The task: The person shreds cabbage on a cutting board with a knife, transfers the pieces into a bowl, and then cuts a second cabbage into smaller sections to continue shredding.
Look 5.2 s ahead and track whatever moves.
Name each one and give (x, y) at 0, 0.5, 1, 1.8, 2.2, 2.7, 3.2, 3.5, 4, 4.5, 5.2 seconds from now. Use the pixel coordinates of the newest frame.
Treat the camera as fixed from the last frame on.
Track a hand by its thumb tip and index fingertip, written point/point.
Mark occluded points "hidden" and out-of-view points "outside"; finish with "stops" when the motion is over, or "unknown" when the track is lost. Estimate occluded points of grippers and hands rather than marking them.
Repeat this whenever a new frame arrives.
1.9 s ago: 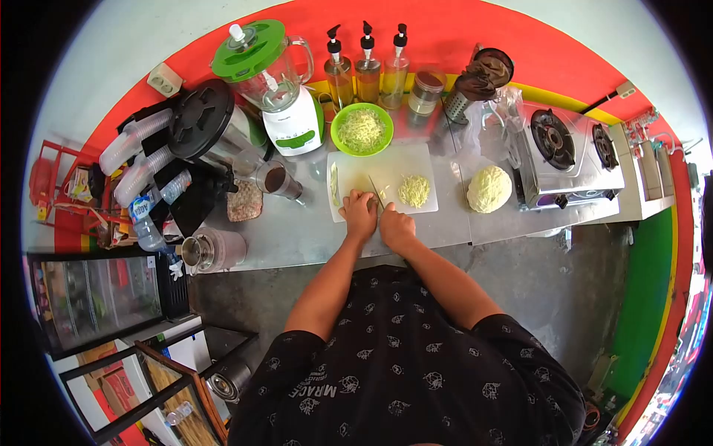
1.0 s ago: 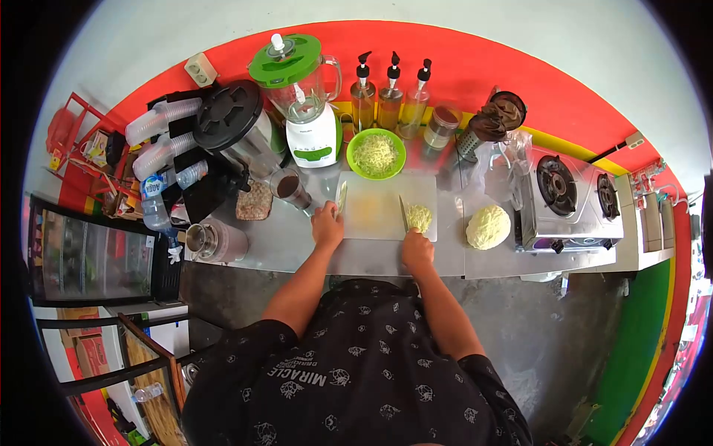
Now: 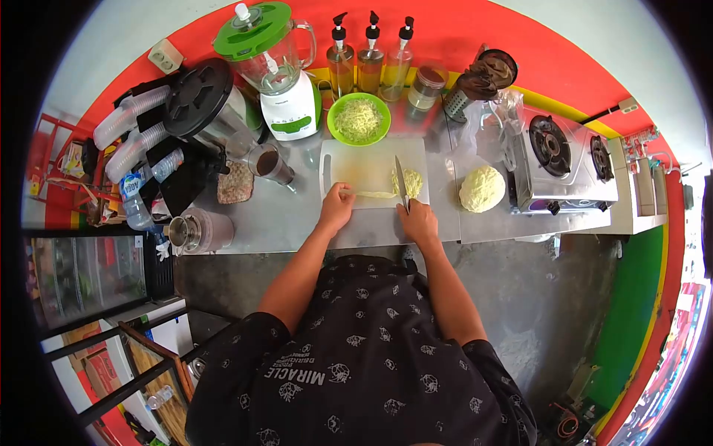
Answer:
kitchen knife: (401, 183) (392, 190) (383, 185) (382, 186) (381, 187) (379, 183) (377, 190) (376, 184) (376, 190) (371, 185) (391, 186)
long cabbage strip: (373, 194) (367, 194) (359, 189) stops
left hand: (353, 196)/(349, 186) (347, 216)/(356, 195) (367, 207)/(378, 193) (367, 211)/(378, 194) (366, 219)/(375, 192) (370, 225)/(375, 192) (372, 226)/(373, 192) (373, 226)/(373, 190) (370, 227)/(371, 191) (369, 224)/(370, 192) (364, 226)/(370, 195)
right hand: (400, 204)/(410, 208) (392, 211)/(402, 213) (385, 205)/(394, 209) (385, 211)/(391, 208) (386, 214)/(392, 210) (382, 210)/(390, 202) (380, 219)/(388, 212) (380, 218)/(388, 208) (382, 214)/(388, 209) (376, 217)/(386, 202) (392, 209)/(401, 209)

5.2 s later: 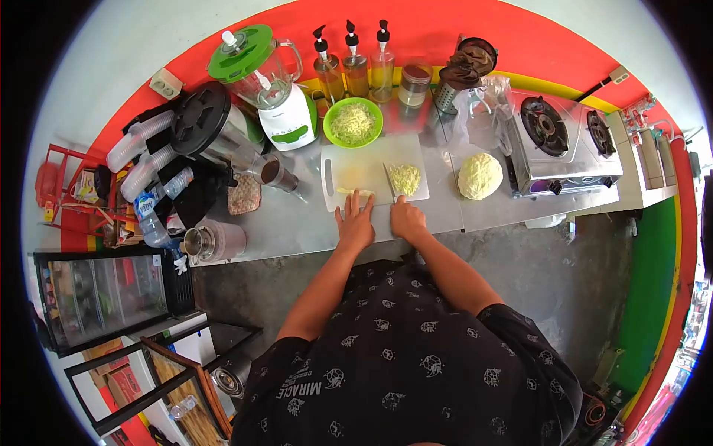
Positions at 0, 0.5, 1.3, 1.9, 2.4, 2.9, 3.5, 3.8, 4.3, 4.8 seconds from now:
kitchen knife: (390, 183) (376, 187) (374, 187) (372, 186) (369, 183) (394, 183) (384, 191) (386, 194) (380, 186) (381, 188)
right hand: (393, 205)/(402, 204) (384, 207)/(391, 205) (385, 212)/(390, 205) (385, 213)/(388, 207) (382, 209)/(384, 202) (402, 207)/(409, 202) (393, 214)/(398, 208) (397, 212)/(400, 207) (395, 212)/(399, 203) (389, 212)/(395, 205)

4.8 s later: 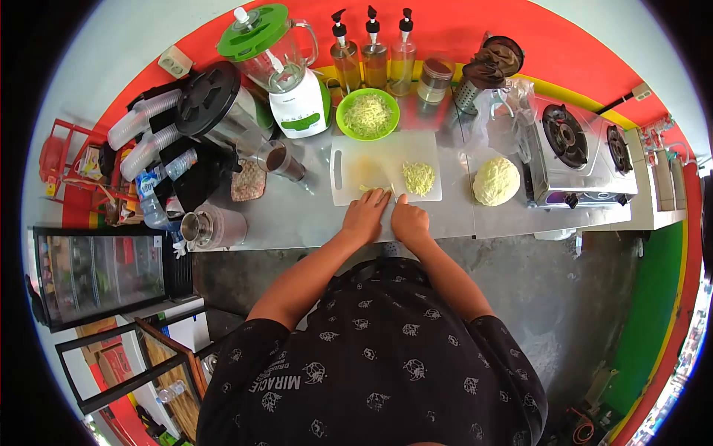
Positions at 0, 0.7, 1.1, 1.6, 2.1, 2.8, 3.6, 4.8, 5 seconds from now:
kitchen knife: (392, 185) (394, 188) (387, 185) (387, 185) (386, 186) (397, 179) (384, 180) stops
left hand: (378, 220)/(388, 189) (376, 218)/(384, 191) (377, 216)/(383, 192) (375, 212)/(382, 193) (374, 216)/(381, 193) (382, 215)/(387, 190) (358, 216)/(362, 187) stops
right hand: (399, 212)/(406, 204) (398, 212)/(404, 204) (398, 214)/(404, 203) (398, 215)/(404, 202) (397, 217)/(403, 208) (411, 202)/(415, 196) (401, 201)/(405, 195) (399, 213)/(403, 200) (398, 208)/(401, 195)

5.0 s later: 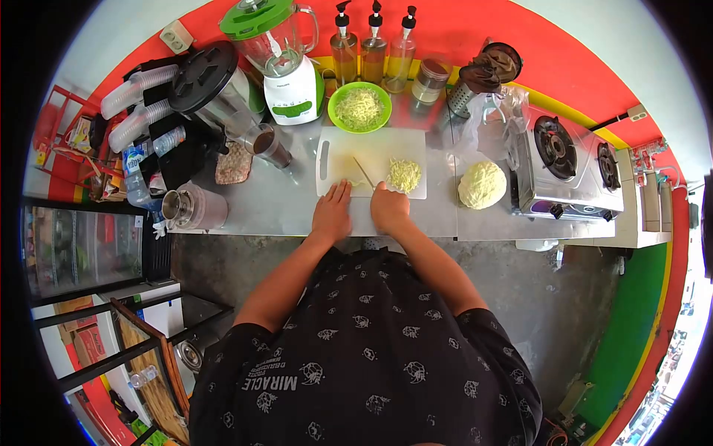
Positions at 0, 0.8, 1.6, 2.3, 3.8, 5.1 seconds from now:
left hand: (342, 211)/(346, 181) (344, 212)/(347, 181) (344, 212)/(348, 181) (359, 215)/(360, 181) (360, 212)/(363, 181) (358, 215)/(361, 187)
right hand: (381, 203)/(386, 190) (376, 200)/(379, 188) (376, 197)/(379, 188) (378, 200)/(390, 201) (373, 215)/(382, 205) (368, 215)/(378, 201)

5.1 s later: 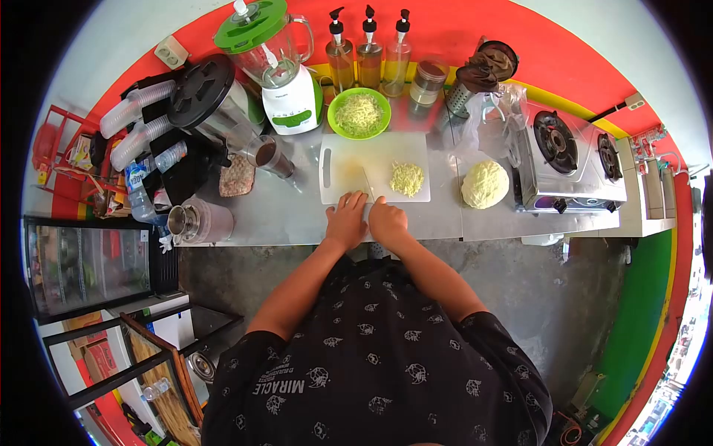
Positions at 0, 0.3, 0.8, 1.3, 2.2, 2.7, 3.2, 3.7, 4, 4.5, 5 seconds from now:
left hand: (363, 221)/(365, 193) (361, 221)/(364, 195) (359, 220)/(357, 215) (357, 220)/(358, 214) (360, 212)/(358, 210) (358, 211)/(356, 207) (358, 210)/(355, 207) (352, 200)/(354, 189) (350, 204)/(357, 191) (350, 204)/(357, 190) (337, 204)/(341, 197)

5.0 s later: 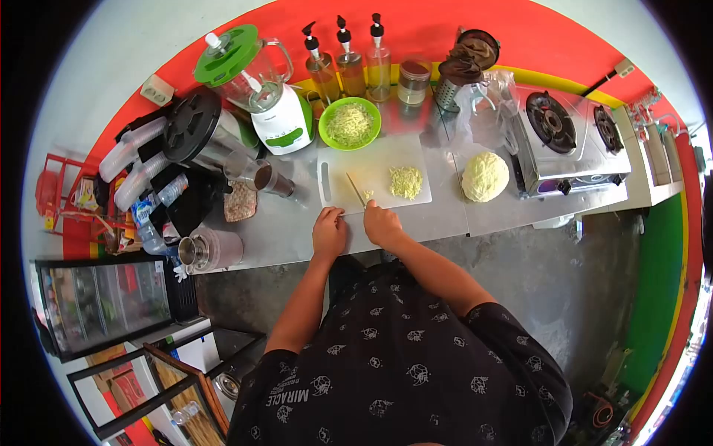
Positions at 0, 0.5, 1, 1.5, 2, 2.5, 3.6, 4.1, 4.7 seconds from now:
kitchen knife: (356, 191) (396, 183) (395, 189) (405, 187) (393, 196) (404, 197) (396, 152) (373, 128) (357, 147)
white plastic cutting board: (373, 175) (373, 175) (372, 177) (374, 189) (384, 186) (365, 159) (343, 169) (343, 171) (343, 178)
pile of shredded cabbage: (405, 183) (405, 183) (405, 183) (415, 185) (428, 169) (408, 132) (362, 119) (356, 122) (353, 115)
left hand: (340, 216)/(343, 209) (333, 207)/(330, 202) (325, 190)/(316, 192) (337, 214)/(346, 206) (338, 216)/(352, 200) (319, 193)/(332, 175) (361, 203)/(355, 189) (364, 202)/(360, 190) (361, 207)/(361, 196)
right hand: (373, 216)/(376, 208) (402, 208)/(409, 202) (401, 208)/(411, 203) (412, 208)/(421, 205) (403, 217)/(412, 221) (415, 217)/(425, 224) (426, 146)/(418, 139) (393, 122)/(386, 119) (378, 140)/(373, 136)

